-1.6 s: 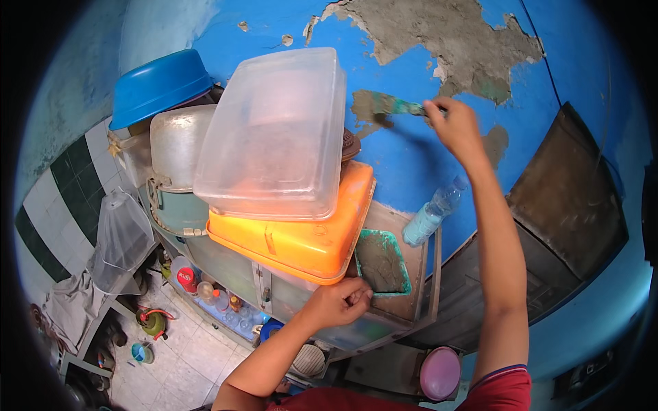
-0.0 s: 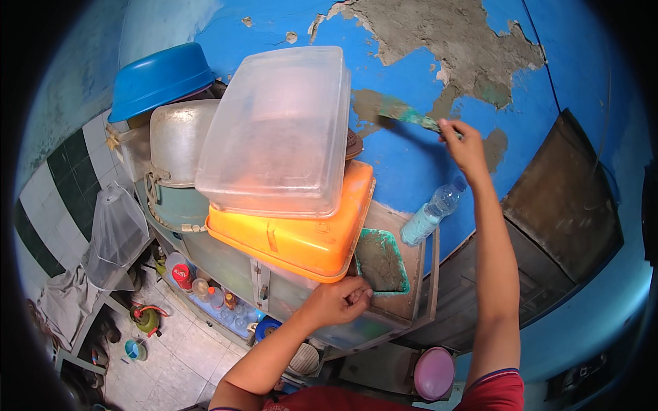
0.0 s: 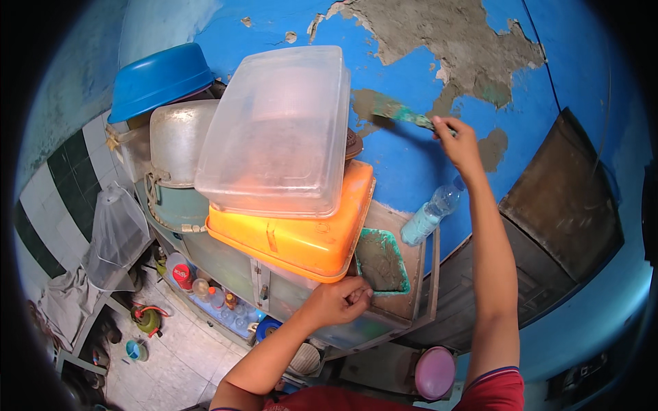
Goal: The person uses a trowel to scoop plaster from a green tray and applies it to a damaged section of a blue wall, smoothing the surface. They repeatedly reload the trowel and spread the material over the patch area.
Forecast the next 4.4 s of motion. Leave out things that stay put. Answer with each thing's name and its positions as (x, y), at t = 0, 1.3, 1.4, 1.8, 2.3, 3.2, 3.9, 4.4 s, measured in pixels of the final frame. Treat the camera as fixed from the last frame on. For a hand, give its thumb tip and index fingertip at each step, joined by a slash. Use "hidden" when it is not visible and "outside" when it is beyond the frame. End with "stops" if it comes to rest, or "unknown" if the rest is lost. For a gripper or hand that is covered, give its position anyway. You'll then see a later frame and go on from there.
green putty knife (trowel): (407, 115) (424, 125) (409, 119) (429, 123) (385, 123) (417, 123) (407, 130) (464, 128)
right hand: (435, 118)/(433, 125) (450, 128)/(449, 133) (435, 121)/(435, 125) (455, 128)/(456, 133) (409, 123)/(413, 125) (444, 126)/(445, 130) (430, 130)/(433, 134) (491, 140)/(486, 147)

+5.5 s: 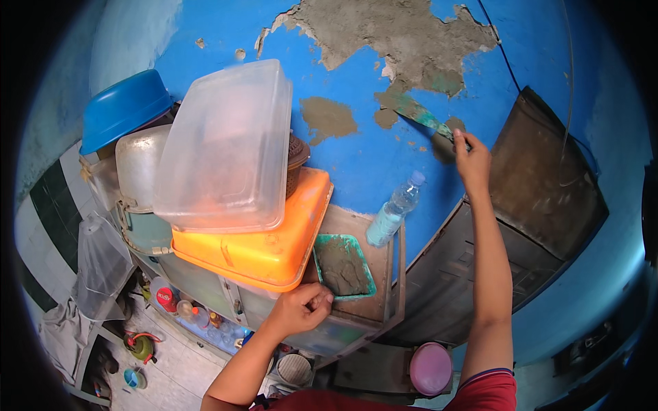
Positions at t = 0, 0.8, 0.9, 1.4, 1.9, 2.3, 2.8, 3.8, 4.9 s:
green putty knife (trowel): (427, 119) (433, 128) (424, 116) (426, 133) (428, 139) (414, 136) (426, 142) (362, 259) (430, 144)
right hand: (455, 131)/(455, 137) (460, 143)/(455, 146) (451, 134)/(446, 137) (450, 153)/(441, 157) (453, 157)/(446, 161) (441, 151)/(441, 155) (451, 153)/(450, 158) (382, 271)/(382, 263) (456, 169)/(452, 162)

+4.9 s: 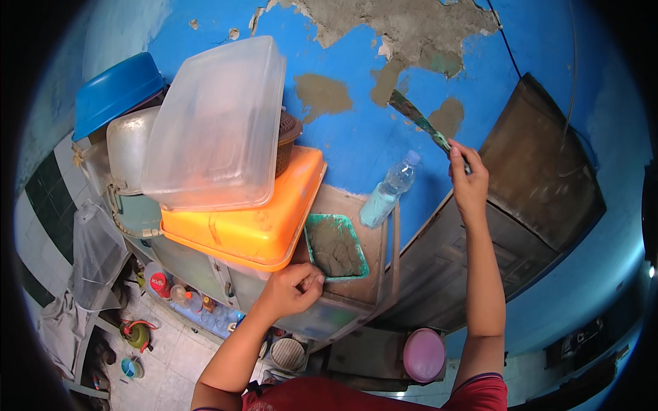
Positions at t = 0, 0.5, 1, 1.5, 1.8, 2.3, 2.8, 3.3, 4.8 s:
green putty knife (trowel): (425, 123) (412, 119) (416, 116) (417, 121) (413, 127) (409, 117) (420, 115) (422, 123) (416, 121)
right hand: (451, 149)/(447, 142) (436, 151)/(431, 132) (436, 148)/(432, 128) (439, 153)/(435, 132) (438, 144)/(432, 132) (438, 130)/(439, 135) (449, 126)/(446, 133) (453, 136)/(452, 141) (446, 134)/(446, 138)

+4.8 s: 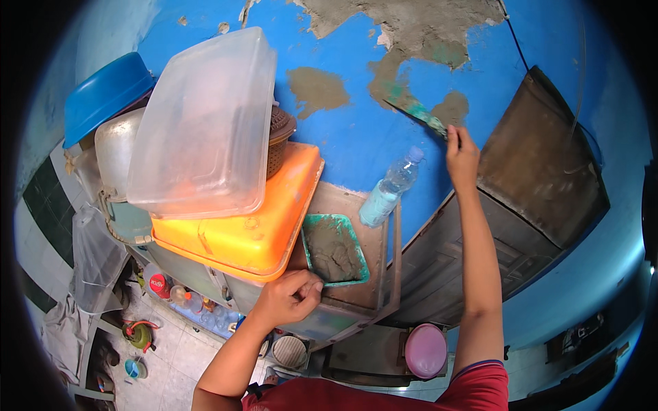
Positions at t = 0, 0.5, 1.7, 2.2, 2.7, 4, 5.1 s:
green putty knife (trowel): (421, 114) (416, 100) (406, 103) (413, 84) (432, 97) (403, 104) (456, 138)
right hand: (453, 128)/(453, 133) (438, 126)/(436, 131) (429, 125)/(431, 117) (439, 109)/(440, 101) (455, 123)/(455, 116) (430, 125)/(431, 118) (471, 166)/(473, 158)

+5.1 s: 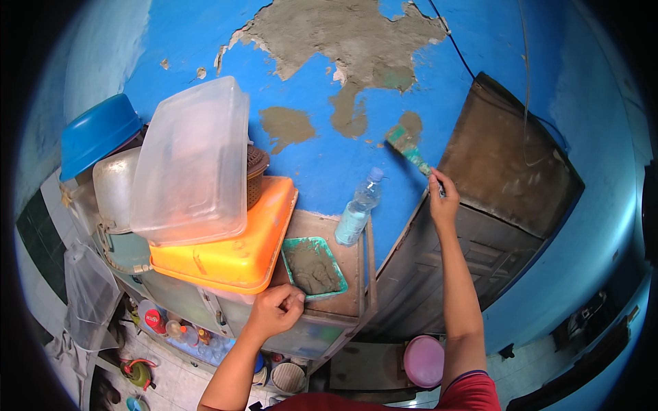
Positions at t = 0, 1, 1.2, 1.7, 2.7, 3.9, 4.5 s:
green putty knife (trowel): (411, 153) (393, 164) (396, 168) (396, 166) (333, 260) (330, 262) (330, 267)
right hand: (428, 176)/(430, 169) (398, 188)/(402, 191) (403, 193)/(405, 193) (400, 191)/(403, 192) (359, 265)/(363, 262) (345, 260)/(350, 258) (346, 266)/(354, 265)

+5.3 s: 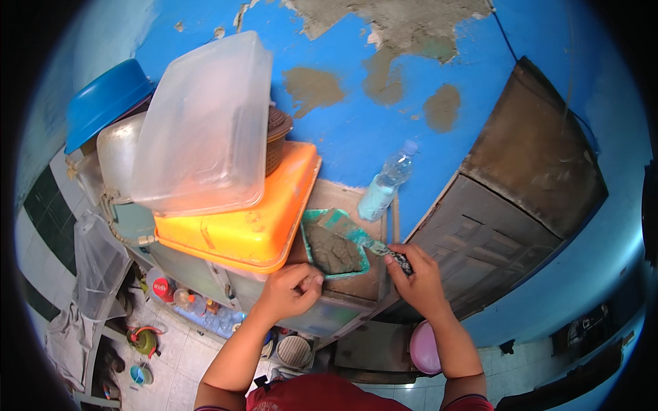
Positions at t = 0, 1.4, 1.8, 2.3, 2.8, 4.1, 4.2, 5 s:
green putty knife (trowel): (360, 237) (406, 195) (456, 115) (452, 131) (438, 137) (450, 120) (447, 123) (433, 151)
right hand: (390, 257)/(394, 248) (436, 219)/(420, 222) (458, 152)/(465, 133) (446, 162)/(454, 144) (435, 169)/(443, 151) (445, 160)/(455, 141) (442, 161)/(450, 142) (428, 183)/(436, 166)

